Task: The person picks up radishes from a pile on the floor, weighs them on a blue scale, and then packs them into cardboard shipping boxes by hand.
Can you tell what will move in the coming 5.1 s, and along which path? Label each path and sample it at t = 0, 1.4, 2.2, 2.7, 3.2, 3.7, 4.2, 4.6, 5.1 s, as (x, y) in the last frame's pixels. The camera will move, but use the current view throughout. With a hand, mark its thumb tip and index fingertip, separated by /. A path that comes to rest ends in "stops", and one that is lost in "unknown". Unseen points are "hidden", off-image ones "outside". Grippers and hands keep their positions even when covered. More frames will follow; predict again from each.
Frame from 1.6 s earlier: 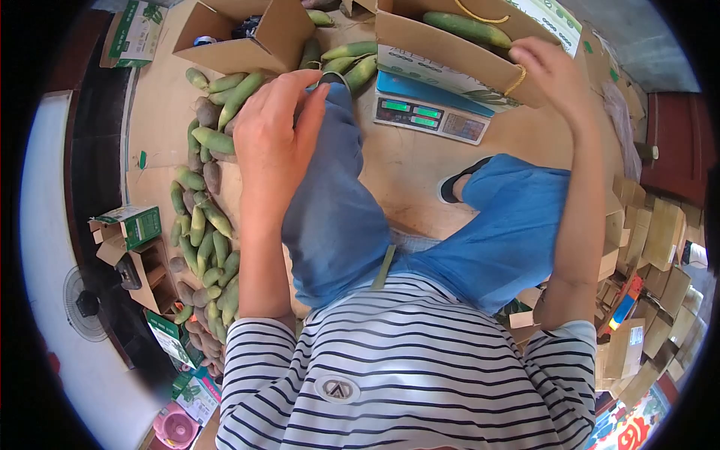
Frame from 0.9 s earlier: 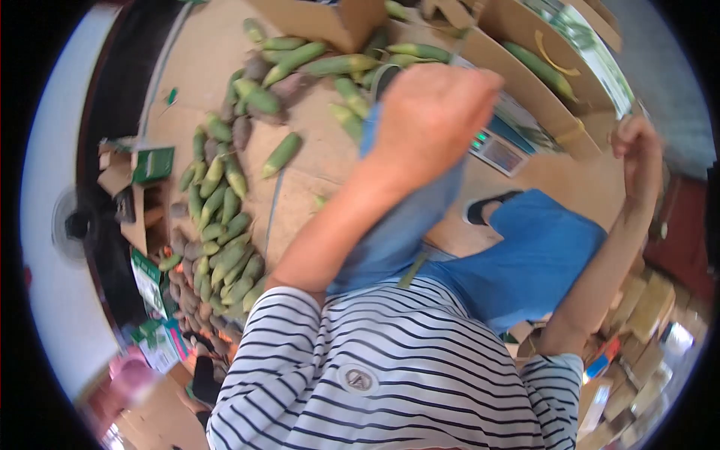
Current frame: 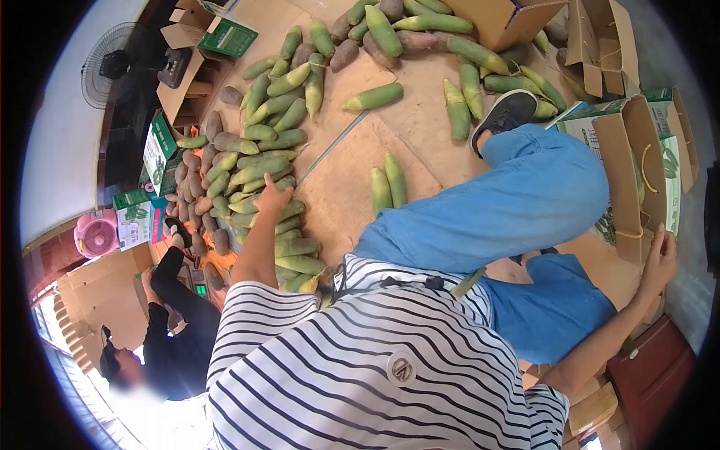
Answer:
cardboard box filled with radishes: (624, 174) (624, 174) (624, 174) (630, 176) (630, 169) (630, 188) (623, 178) (618, 172) (615, 163)
left hand: (291, 190)/(265, 175) (611, 209)/(621, 184) (675, 227)/(684, 205) (631, 155)/(634, 133) (631, 143)/(635, 124) (622, 149)/(627, 129) (618, 155)/(626, 133) (640, 124)/(625, 99) (620, 106)/(605, 97)
right hand: (661, 227)/(658, 238) (627, 251)/(631, 251) (625, 259)/(626, 259) (624, 252)/(622, 248) (662, 247)/(660, 243) (683, 283)/(680, 280) (628, 285)/(621, 279) (653, 279)/(647, 276) (644, 261)/(639, 261)

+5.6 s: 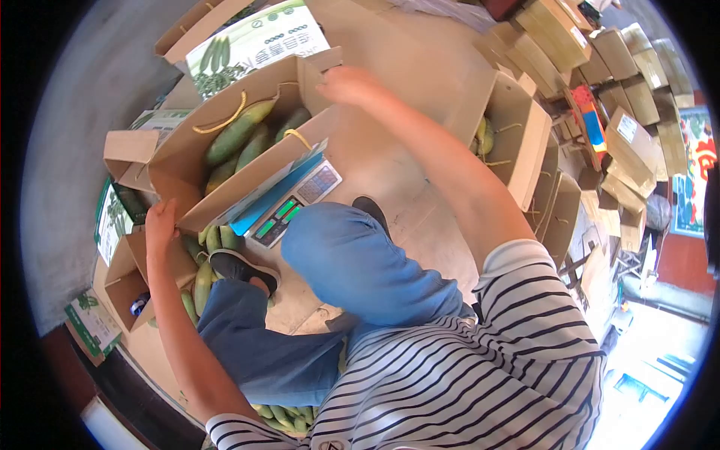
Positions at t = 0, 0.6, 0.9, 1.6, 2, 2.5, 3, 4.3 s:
cardboard box filled with radishes: (242, 146) (242, 149) (272, 134) (449, 90) (441, 101) stops
green radish carton with yellow handles: (259, 51) (259, 51) (259, 51) (259, 51) (259, 51) (250, 62) (244, 69) (364, 40)
blue scale pan: (270, 200) (270, 200) (270, 200) (270, 200) (270, 200) (270, 200) (270, 200) (294, 171)
left hand: (171, 199)/(173, 212) (169, 207)/(172, 215) (191, 188)/(194, 197) (399, 152)/(397, 165) (301, 257)/(296, 253) (275, 256)/(272, 250) (262, 263)/(258, 253) (250, 188)/(237, 180)
right hand: (319, 89)/(333, 89) (313, 94)/(317, 92) (359, 75)/(362, 72) (477, 71)/(479, 72) (399, 67)/(397, 65) (303, 67)/(303, 60) (262, 10)/(268, 3) (350, 171)/(352, 174)

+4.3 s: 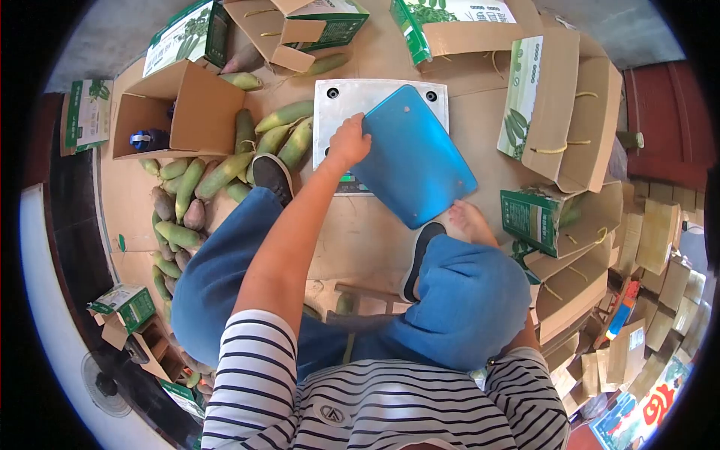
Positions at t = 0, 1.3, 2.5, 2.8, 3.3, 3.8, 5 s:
blue scale pan: (413, 155) (385, 126) (380, 125) (379, 124) (377, 125) (375, 122) (347, 122)
left hand: (368, 136)/(360, 115) (322, 136)/(318, 125) (318, 135)/(310, 117) (319, 135)/(311, 118) (321, 133)/(312, 116) (321, 130)/(317, 116) (319, 137)/(308, 122)
right hand: (455, 199)/(452, 201) (449, 120)/(451, 115) (443, 127)/(454, 116) (443, 126)/(454, 114) (448, 125)/(454, 115) stops

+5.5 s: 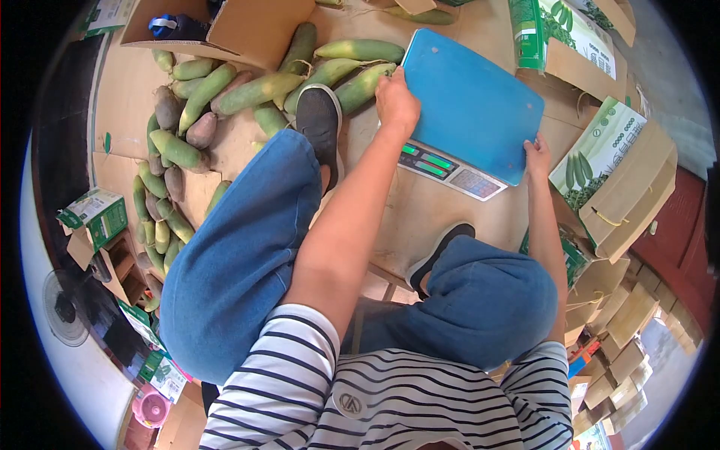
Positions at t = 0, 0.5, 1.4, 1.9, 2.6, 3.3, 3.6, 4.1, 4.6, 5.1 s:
green radish carton with yellow handles: (613, 178) (613, 178) (614, 179) (645, 168) (512, 85) stops
blue scale pan: (469, 106) (476, 108) (552, 264) stops
green radish with pale tip: hidden hidden hidden hidden (260, 301) (260, 301) (260, 301) (260, 301) (284, 282) (267, 267)
left hand: (405, 95)/(399, 70) (403, 95)/(397, 68) (616, 123)/(620, 76) (429, 416)/(442, 414) (443, 328)/(459, 303) (398, 343)/(413, 316) (396, 351)/(407, 331) (215, 330)/(188, 321) (291, 285)/(278, 281) (274, 266)/(263, 260)
right hand: (525, 141)/(534, 132) (517, 138)/(534, 129) (610, 193)/(615, 197) (637, 268)/(639, 250) (546, 263)/(567, 215) (258, 430)/(219, 403) (268, 437)/(230, 416) (231, 422)/(200, 415) (233, 391)/(214, 388) (257, 389)/(236, 385)

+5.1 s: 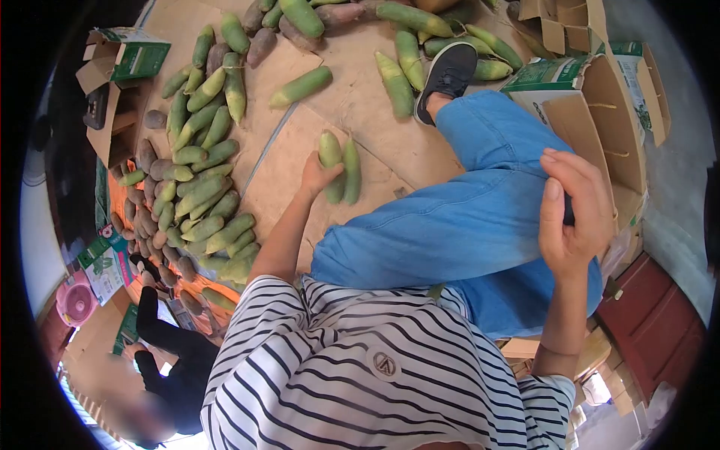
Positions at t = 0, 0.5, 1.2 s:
green radish with pale tip: (331, 165) (481, 87) (614, 172)
left hand: (341, 167)/(325, 159) (461, 94)/(439, 62) (618, 145)/(626, 131)
right hand: (553, 178)/(550, 162) (604, 173)/(616, 160) (589, 182)/(586, 171)

